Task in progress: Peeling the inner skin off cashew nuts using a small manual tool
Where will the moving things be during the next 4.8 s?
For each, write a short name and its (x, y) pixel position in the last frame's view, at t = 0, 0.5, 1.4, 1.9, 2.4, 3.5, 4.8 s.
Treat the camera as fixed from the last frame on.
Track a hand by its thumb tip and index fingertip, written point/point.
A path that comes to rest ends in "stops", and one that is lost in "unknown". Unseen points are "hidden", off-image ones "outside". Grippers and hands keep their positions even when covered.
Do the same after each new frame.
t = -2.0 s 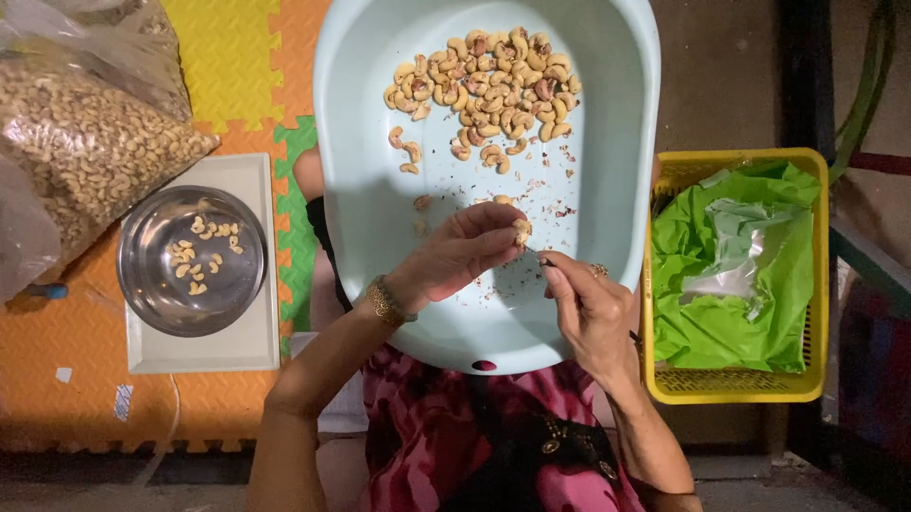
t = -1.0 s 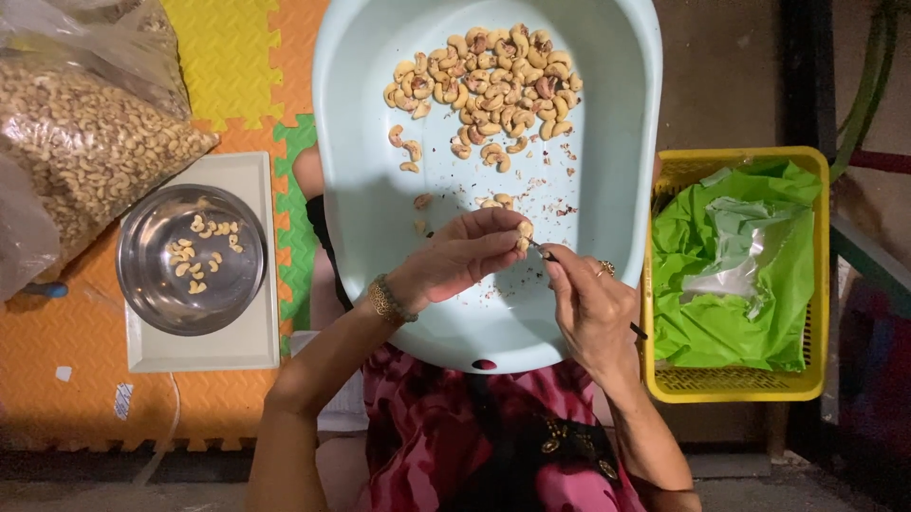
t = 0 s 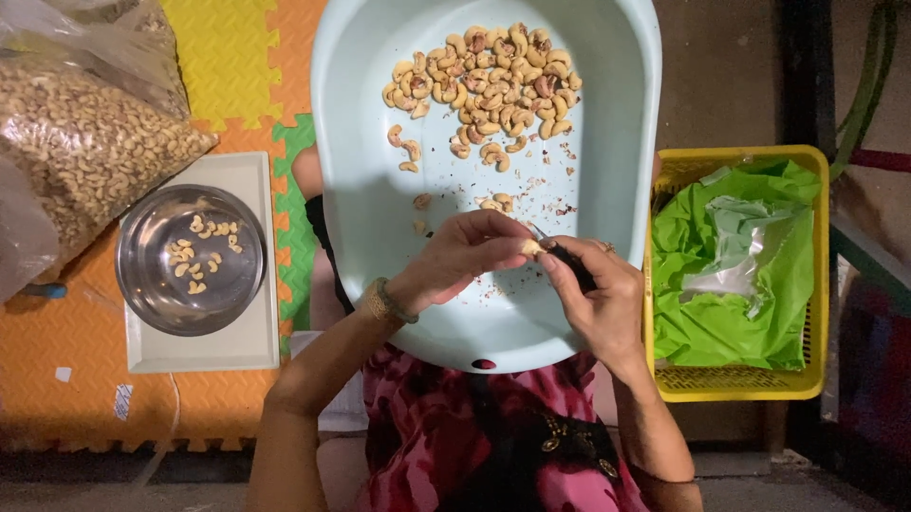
small black-handled peeling knife: (552, 246) (553, 256) (565, 242) (554, 242) (573, 254) (572, 256) (561, 241)
cashew nut: (531, 247) (527, 245) (527, 238) (531, 241) (234, 196) hidden hidden
left hand: (512, 252)/(522, 235) (514, 266)/(526, 230) (518, 254)/(521, 224) (507, 229)/(519, 222) (223, 207)/(209, 197) (416, 110)/(431, 101) (511, 239)/(531, 214)
right hand: (547, 258)/(547, 246) (563, 266)/(552, 252) (570, 252)/(566, 240) (560, 253)/(547, 240) (567, 265)/(561, 248) (565, 268)/(561, 251) (555, 258)/(554, 234)

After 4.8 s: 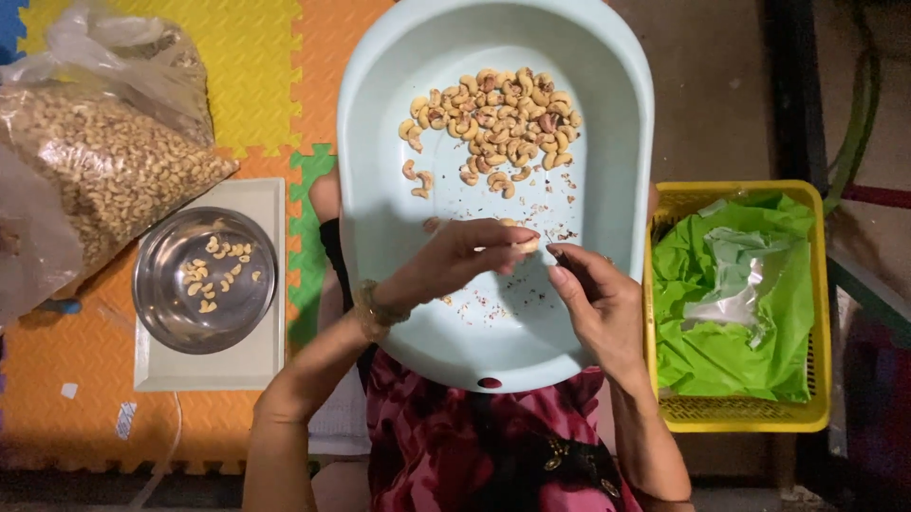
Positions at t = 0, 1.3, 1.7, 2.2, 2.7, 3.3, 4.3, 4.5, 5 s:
cashew nut: (528, 245) (537, 240) (537, 245) (538, 256) (535, 266) (533, 244) stops
left hand: (513, 254)/(532, 231) (527, 248)/(537, 236) (526, 252)/(536, 240) (524, 260)/(538, 250) (525, 265)/(538, 264) (520, 245)/(531, 239) stops

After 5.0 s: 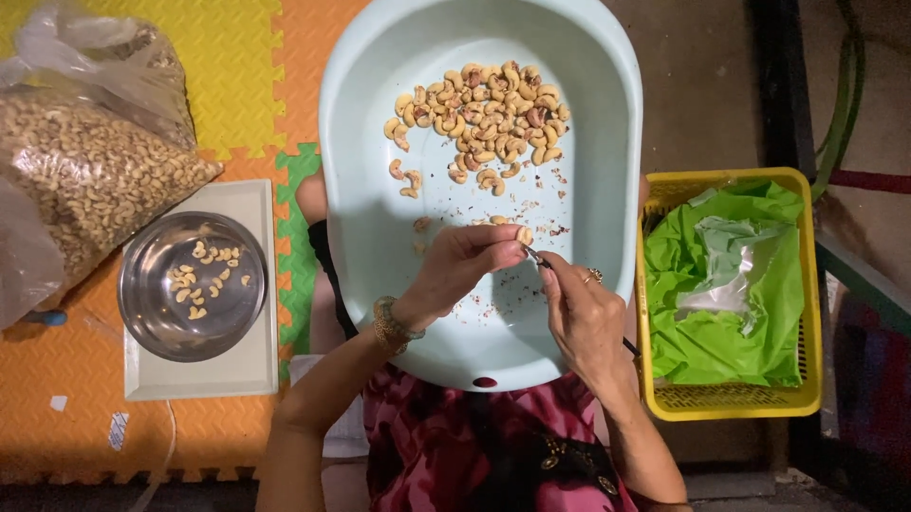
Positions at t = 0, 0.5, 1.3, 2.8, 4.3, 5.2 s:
cashew nut: (524, 236) (523, 239) (517, 239) (516, 246) (190, 244) hidden
left hand: (513, 246)/(523, 238) (512, 250)/(521, 246) (505, 247)/(513, 252) (497, 251)/(515, 237) (192, 245)/(179, 244) (471, 150)/(479, 153)
right hand: (547, 269)/(538, 254) (546, 270)/(538, 257) (543, 261)/(540, 250) (547, 272)/(537, 259) (559, 263)/(560, 254) (560, 265)/(560, 256)

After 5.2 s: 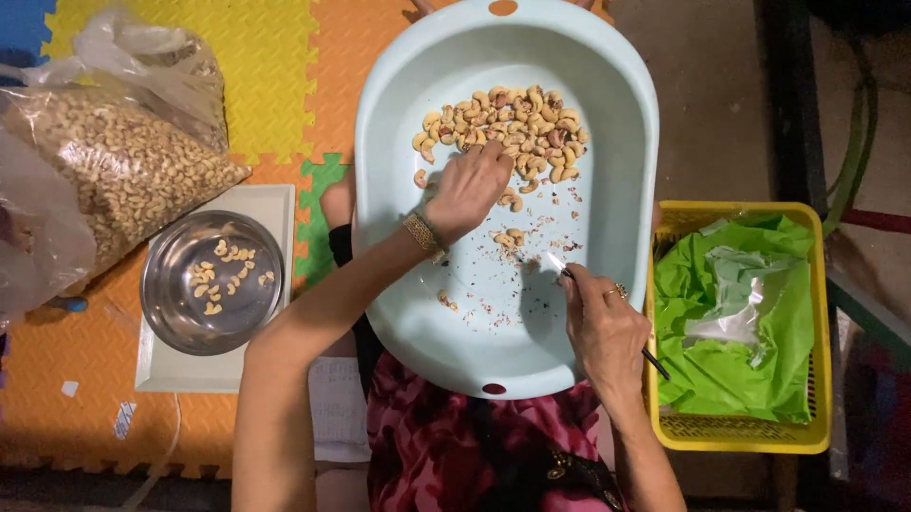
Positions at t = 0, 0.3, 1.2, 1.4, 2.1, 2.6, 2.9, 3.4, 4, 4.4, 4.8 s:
small black-handled peeling knife: (565, 272) (565, 275) (556, 270) (556, 272) (550, 278) (549, 276) (549, 269) (563, 263) (551, 273) (547, 279) (545, 280)
cashew nut: hidden hidden (528, 248) (539, 256) (534, 254) (533, 254) (532, 253) (531, 255) (530, 251) (537, 264) (534, 261)
left hand: (489, 168)/(497, 172) (506, 188)/(505, 177) (518, 260)/(537, 232) (528, 276)/(546, 244) (526, 277)/(536, 246) (527, 276)/(533, 248) (526, 275)/(529, 248) (534, 274)/(526, 240) (523, 266)/(535, 242) (522, 282)/(538, 255) (520, 281)/(537, 254)
right hand: (569, 280)/(570, 272) (567, 282)/(569, 274) (561, 282)/(552, 268) (562, 283)/(551, 269) (557, 287)/(547, 275) (556, 285)/(548, 273) (554, 279)/(548, 271) (566, 272)/(560, 266) (558, 283)/(547, 273) (555, 287)/(543, 277) (554, 291)/(542, 282)

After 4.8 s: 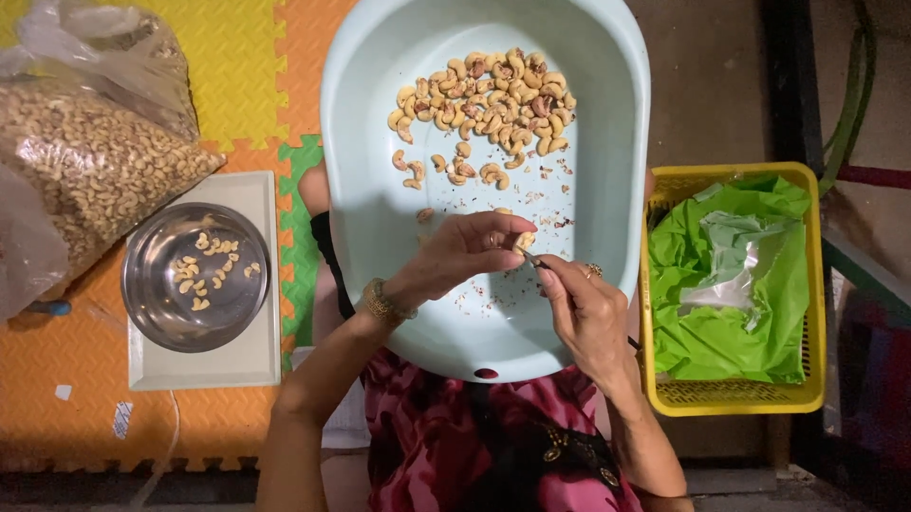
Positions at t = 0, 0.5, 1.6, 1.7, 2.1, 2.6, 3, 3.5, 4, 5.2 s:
small black-handled peeling knife: (537, 262) (538, 259) (543, 256) (538, 259) (536, 265) (533, 262) (553, 253) (536, 261) stops
right hand: (547, 273)/(534, 264) (545, 270)/(536, 259) (548, 266)/(536, 253) (544, 271)/(533, 258) (542, 275)/(530, 265) (539, 269)/(533, 260) (564, 260)/(555, 244) (543, 270)/(533, 258) stops

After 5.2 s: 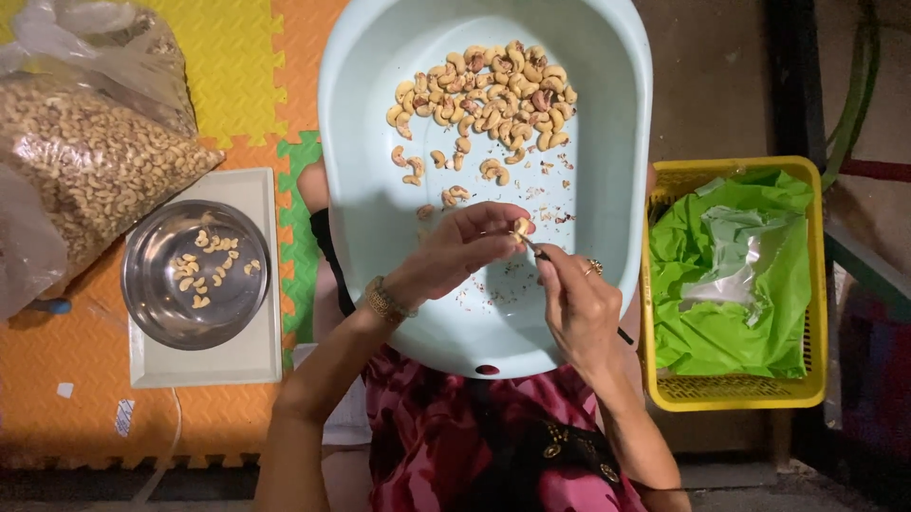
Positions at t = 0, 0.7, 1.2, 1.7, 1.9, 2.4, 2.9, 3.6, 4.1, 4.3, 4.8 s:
small black-handled peeling knife: (538, 253) (536, 254) (540, 248) (571, 255) (571, 261) (567, 262) (567, 266) (553, 253) (541, 249) (544, 251) (547, 257)
cashew nut: (521, 229) (522, 228) (523, 230) (345, 190) (222, 203) hidden hidden hidden hidden hidden hidden
cashew nut: hidden hidden hidden hidden hidden hidden hidden (516, 219) (518, 234) (521, 240) (524, 243)
left hand: (511, 247)/(523, 220) (514, 246)/(522, 218) (511, 245)/(522, 220) (357, 207)/(352, 193) (233, 214)/(209, 198) (241, 178)/(221, 165) (493, 134)/(502, 109) (498, 235)/(521, 208) (508, 253)/(518, 219) (513, 255)/(525, 227) (512, 257)/(528, 232)
right hand: (542, 262)/(535, 251) (539, 261)/(532, 249) (544, 253)/(540, 242) (575, 266)/(568, 256) (577, 272)/(568, 263) (575, 272)/(568, 264) (573, 277)/(569, 268) (560, 263)/(549, 248) (551, 260)/(534, 249) (547, 262)/(537, 241) (552, 265)/(542, 249)

